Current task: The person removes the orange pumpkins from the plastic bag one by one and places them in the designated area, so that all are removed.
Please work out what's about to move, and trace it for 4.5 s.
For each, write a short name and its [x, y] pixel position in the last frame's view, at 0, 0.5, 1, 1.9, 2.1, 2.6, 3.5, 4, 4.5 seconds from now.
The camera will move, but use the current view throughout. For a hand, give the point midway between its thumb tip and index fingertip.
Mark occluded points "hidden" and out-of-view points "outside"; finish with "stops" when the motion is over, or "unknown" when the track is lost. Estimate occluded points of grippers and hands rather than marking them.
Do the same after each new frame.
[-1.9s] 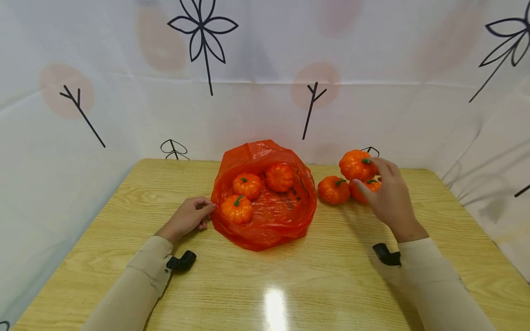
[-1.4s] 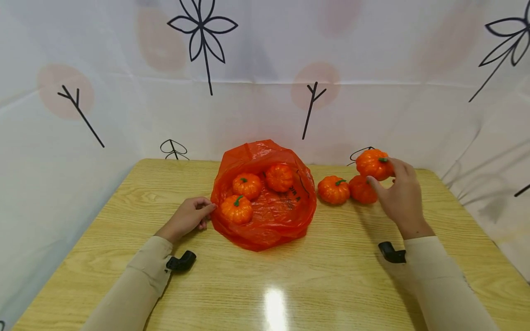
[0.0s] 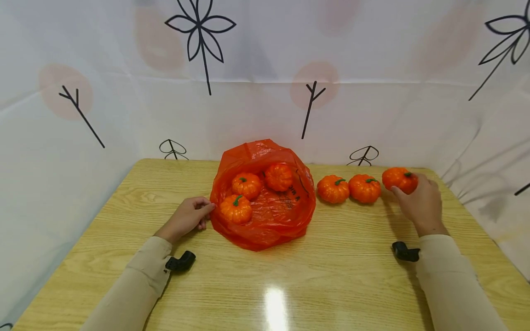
right hand: [413, 181] [407, 187] [407, 187] [365, 177] [348, 178] [305, 183] [257, 195] [242, 205] [237, 210]

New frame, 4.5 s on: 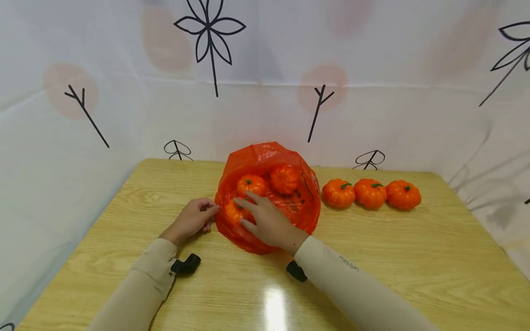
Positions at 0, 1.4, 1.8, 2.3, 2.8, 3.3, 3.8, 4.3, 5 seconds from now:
small orange pumpkin: [240, 212] [243, 213] [248, 212] [254, 210] [265, 210] [286, 209] [307, 209] [325, 208] [338, 214]
right hand: [243, 213] [248, 219] [252, 217] [260, 215] [272, 217] [293, 216] [316, 217] [335, 215] [347, 220]

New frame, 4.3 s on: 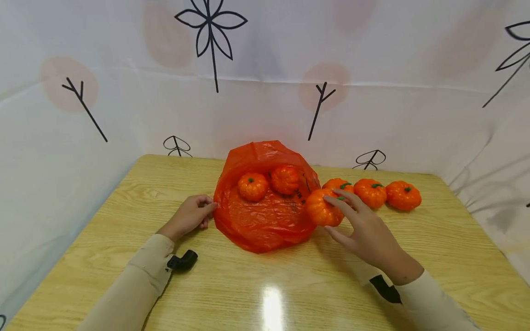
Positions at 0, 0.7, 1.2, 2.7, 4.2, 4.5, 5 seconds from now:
small orange pumpkin: [325, 208] [337, 214] [341, 214] [341, 214] [336, 216] stops
right hand: [334, 215] [346, 220] [350, 220] [349, 217] [343, 206] [336, 203] [325, 197]

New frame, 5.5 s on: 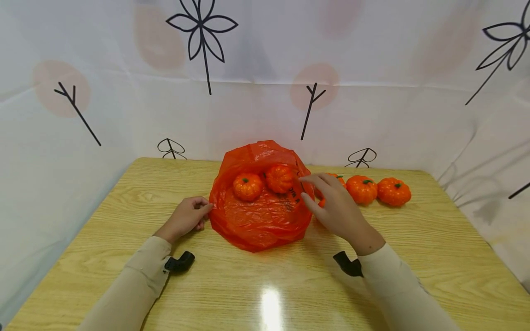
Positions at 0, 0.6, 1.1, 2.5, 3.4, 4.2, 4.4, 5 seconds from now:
small orange pumpkin: [280, 178] [280, 178] [280, 179] [279, 178] [278, 179] [274, 186] stops
right hand: [308, 189] [299, 176] [288, 170] [288, 169] [286, 175] [281, 182] stops

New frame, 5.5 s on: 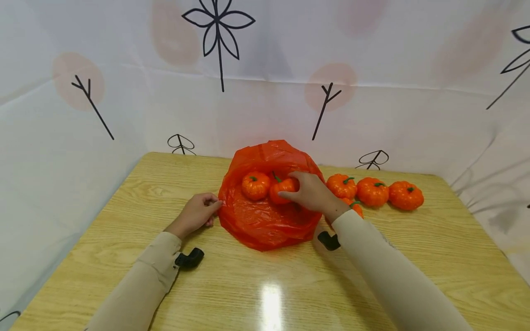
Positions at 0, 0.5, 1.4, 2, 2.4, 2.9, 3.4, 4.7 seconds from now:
small orange pumpkin: [284, 190] [283, 190] [290, 198] [303, 202] [314, 204] [332, 198] [355, 189] [381, 198]
right hand: [291, 184] [289, 187] [297, 198] [311, 205] [321, 206] [340, 199] [363, 187] [390, 196]

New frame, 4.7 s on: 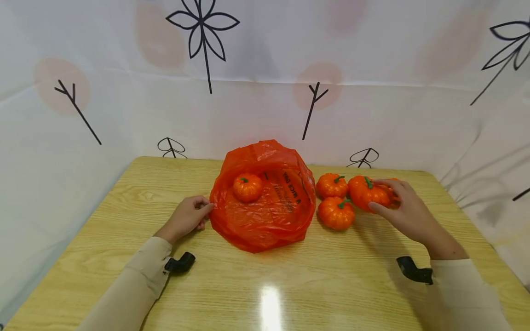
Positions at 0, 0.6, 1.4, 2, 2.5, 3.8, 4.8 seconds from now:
small orange pumpkin: [371, 196] [377, 204] [375, 210] stops
right hand: [379, 193] [385, 203] [382, 208] [383, 211] [384, 213] [381, 208] [363, 203]

